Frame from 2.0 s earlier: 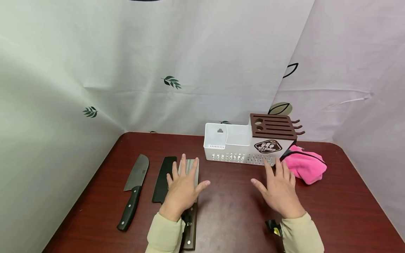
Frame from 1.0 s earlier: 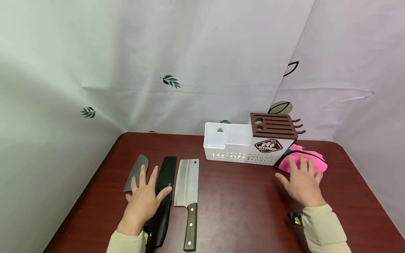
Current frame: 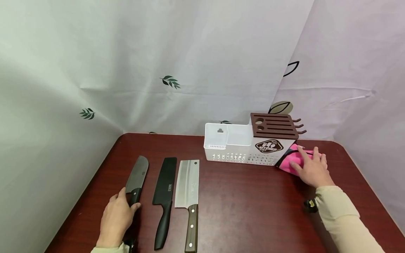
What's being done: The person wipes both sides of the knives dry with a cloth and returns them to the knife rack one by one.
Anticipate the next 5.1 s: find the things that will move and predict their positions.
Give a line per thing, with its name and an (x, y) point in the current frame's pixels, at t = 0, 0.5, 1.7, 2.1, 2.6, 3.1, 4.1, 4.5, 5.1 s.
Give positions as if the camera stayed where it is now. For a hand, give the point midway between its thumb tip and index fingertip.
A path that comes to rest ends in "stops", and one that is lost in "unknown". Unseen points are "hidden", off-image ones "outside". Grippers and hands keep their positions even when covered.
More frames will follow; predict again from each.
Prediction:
small steel knife with black riveted handle: (135, 185) (136, 185) (136, 184) (136, 182) (137, 178) (144, 171) (181, 168) (196, 167) (218, 176)
pink and grey cloth: (296, 159) (297, 160) (294, 160) (300, 157) (317, 151) (332, 151) (282, 153) (263, 154) (243, 156)
left hand: (125, 199) (128, 205) (128, 205) (128, 203) (130, 199) (137, 195) (172, 193) (186, 193) (208, 204)
right hand: (295, 155) (293, 157) (298, 159) (307, 158) (325, 154) (340, 154) (288, 161) (270, 162) (251, 167)

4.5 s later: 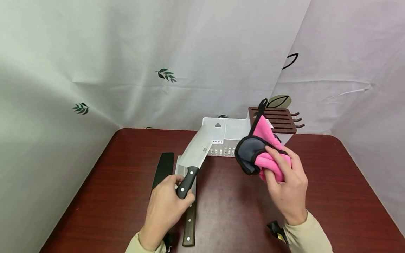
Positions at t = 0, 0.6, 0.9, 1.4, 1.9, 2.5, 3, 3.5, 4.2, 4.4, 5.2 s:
small steel knife with black riveted handle: (192, 163) (216, 173) (220, 184) (221, 194) (227, 195) (233, 189) (234, 185) (233, 185) (228, 183) (226, 185) (220, 195)
pink and grey cloth: (261, 150) (242, 154) (234, 157) (225, 164) (226, 165) (233, 161) (243, 157) (248, 155) (245, 160) (240, 164) (231, 168)
left hand: (183, 189) (206, 200) (210, 203) (215, 208) (219, 210) (220, 207) (220, 207) (218, 206) (214, 205) stops
right hand: (268, 158) (248, 162) (241, 165) (229, 171) (229, 174) (238, 168) (248, 163) (254, 162) (251, 167) (247, 171) (237, 176)

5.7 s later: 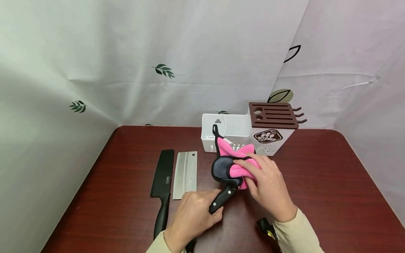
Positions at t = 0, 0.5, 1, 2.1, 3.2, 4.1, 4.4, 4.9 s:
small steel knife with black riveted handle: (231, 188) (236, 187) (231, 182) (224, 172) (222, 173) (200, 191) (203, 192) (217, 185)
pink and grey cloth: (233, 162) (246, 154) (258, 149) (262, 144) (246, 151) (223, 166) (225, 166) (232, 158)
left hand: (218, 206) (218, 211) (216, 202) (208, 193) (208, 187) (205, 191) (208, 195) (212, 197)
right hand: (238, 169) (252, 161) (266, 156) (270, 152) (253, 159) (229, 174) (229, 172) (238, 165)

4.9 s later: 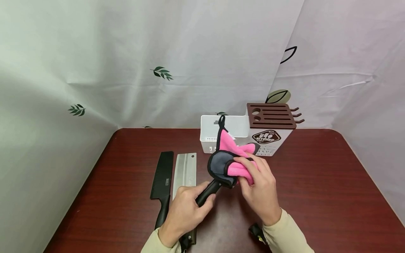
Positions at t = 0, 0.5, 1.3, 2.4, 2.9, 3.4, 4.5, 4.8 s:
small steel knife with black riveted handle: (216, 186) (228, 178) (226, 176) (200, 192) (209, 189) (226, 179) (220, 165) (211, 149)
pink and grey cloth: (230, 159) (245, 150) (248, 150) (225, 167) (228, 163) (245, 152) (296, 137) (296, 137)
left hand: (211, 198) (214, 197) (213, 194) (209, 189) (211, 193) (210, 196) (192, 174) (183, 153)
right hand: (237, 166) (251, 157) (254, 157) (233, 174) (234, 169) (252, 159) (302, 144) (302, 143)

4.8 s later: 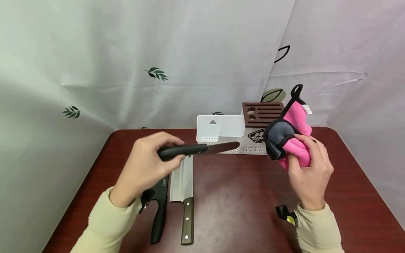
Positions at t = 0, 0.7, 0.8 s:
small steel knife with black riveted handle: (206, 149) (214, 93) (219, 89)
left hand: (178, 153) (187, 85) (196, 80)

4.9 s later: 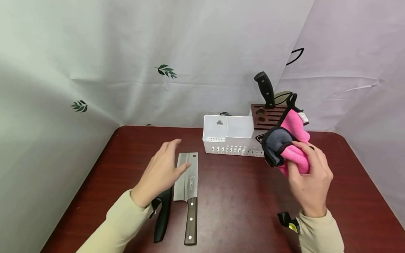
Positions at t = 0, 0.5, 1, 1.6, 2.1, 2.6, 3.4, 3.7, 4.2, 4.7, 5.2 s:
all-black knife: (165, 199) (165, 199) (165, 199) (162, 188) (157, 181) (160, 171) (186, 162) (196, 164) (209, 179) (239, 146) (247, 149)
pink and grey cloth: (287, 141) (284, 141) (284, 141) (283, 141) (283, 141) (282, 141) (266, 148) (248, 153) (233, 164) (221, 175) (219, 179)
left hand: (181, 153) (166, 193) (163, 216) (159, 211) (151, 198) (147, 190) (164, 183) (174, 186) (187, 196) (194, 196) (201, 198)
right hand: (294, 149) (291, 149) (291, 149) (290, 150) (290, 150) (289, 150) (273, 155) (255, 161) (240, 172) (227, 183) (226, 186)

